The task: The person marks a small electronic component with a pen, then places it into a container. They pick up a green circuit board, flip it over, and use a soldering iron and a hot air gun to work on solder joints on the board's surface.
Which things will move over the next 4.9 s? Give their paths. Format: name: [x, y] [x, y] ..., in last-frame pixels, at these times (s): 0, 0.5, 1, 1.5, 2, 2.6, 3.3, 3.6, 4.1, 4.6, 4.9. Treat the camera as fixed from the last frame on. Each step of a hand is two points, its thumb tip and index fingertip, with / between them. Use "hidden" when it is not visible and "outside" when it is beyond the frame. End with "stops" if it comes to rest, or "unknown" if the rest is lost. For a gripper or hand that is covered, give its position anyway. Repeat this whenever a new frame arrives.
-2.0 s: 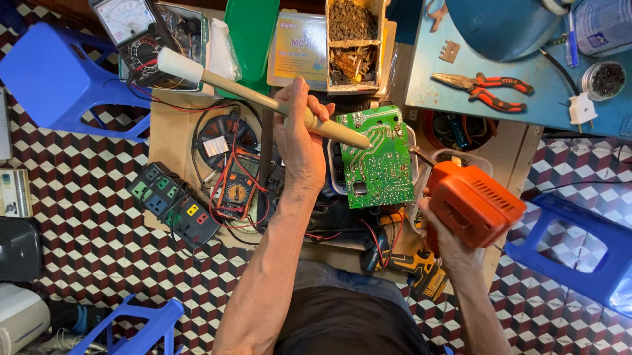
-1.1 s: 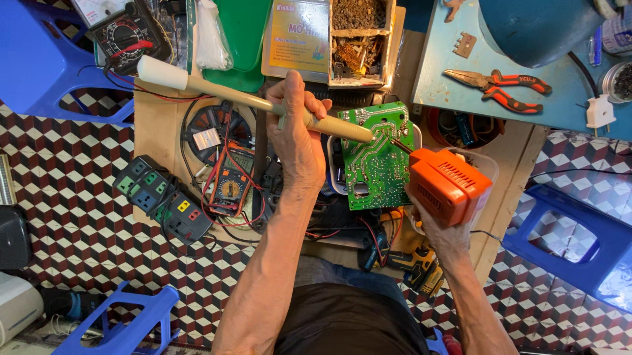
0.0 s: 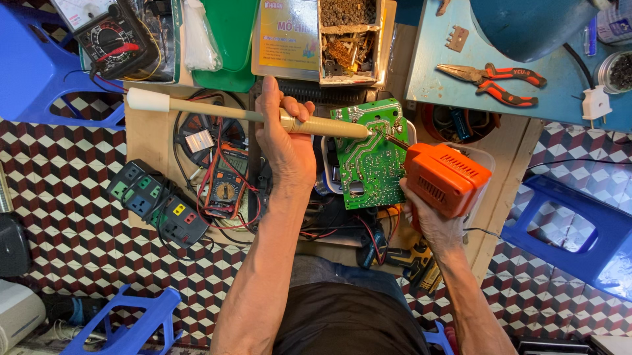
beige desoldering pump with white cap: [251, 115] [249, 121] [248, 121] [247, 122] [248, 123] [249, 124] [249, 119] [255, 108] [260, 105] [264, 92] [266, 95]
left hand: [265, 86]/[278, 102] [256, 92]/[264, 90] [255, 93]/[264, 92] [256, 95]/[265, 95] [256, 94]/[266, 99] [255, 96]/[267, 105] [259, 90]/[269, 94] [273, 78]/[281, 93] [280, 78]/[287, 92] [313, 69]/[308, 79] [319, 69]/[313, 75]

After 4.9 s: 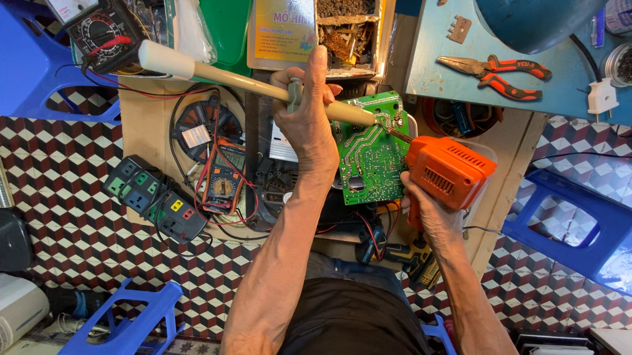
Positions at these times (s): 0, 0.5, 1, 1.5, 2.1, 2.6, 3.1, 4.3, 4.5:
beige desoldering pump with white cap: [262, 89] [224, 98] [381, 169] [381, 238] [385, 263] [348, 152] [276, 102] [260, 116] [258, 117]
orange soldering gun: [449, 172] [517, 224] [460, 190] [458, 194] [458, 194] [454, 188] [460, 180] outside outside
left hand: [318, 61]/[312, 67] [282, 101]/[255, 86] [354, 207]/[353, 160] [361, 243]/[354, 218] [372, 263]/[366, 255] [340, 196]/[328, 172] [311, 134]/[296, 99] [275, 110]/[284, 106] [279, 108]/[284, 110]
right hand: [405, 180]/[410, 176] [468, 216]/[482, 206] [465, 209]/[489, 198] [441, 253]/[428, 241] [403, 255]/[398, 259] [456, 211]/[492, 193] [469, 208]/[488, 190] [631, 113]/[630, 123] [619, 116]/[617, 127]

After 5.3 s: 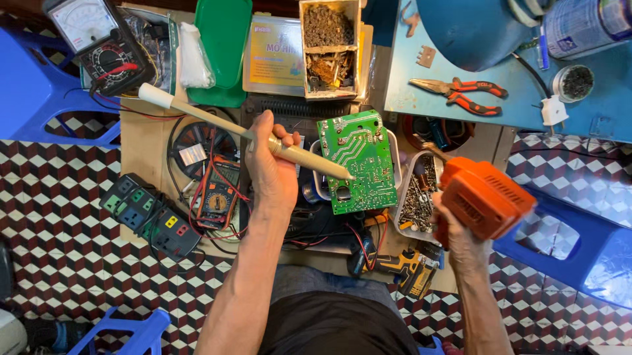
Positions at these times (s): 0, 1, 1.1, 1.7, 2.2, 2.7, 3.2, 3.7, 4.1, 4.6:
orange soldering gun: [483, 199] [429, 191] [430, 192] [428, 190] [429, 190] [431, 190] [431, 191] [427, 192] stops
left hand: [263, 117]/[267, 123] [251, 104]/[265, 106] [251, 104]/[265, 107] [250, 105]/[265, 106] [249, 105]/[265, 108] [248, 107]/[263, 109] [247, 108]/[261, 111] [254, 104]/[265, 113] stops
right hand: [437, 200]/[446, 191] [390, 203]/[399, 191] [389, 202]/[396, 193] [390, 200]/[394, 195] [390, 200]/[393, 196] [392, 200]/[395, 196] [392, 200]/[396, 197] [389, 209]/[395, 195] [387, 210]/[400, 191] [388, 201]/[393, 196]

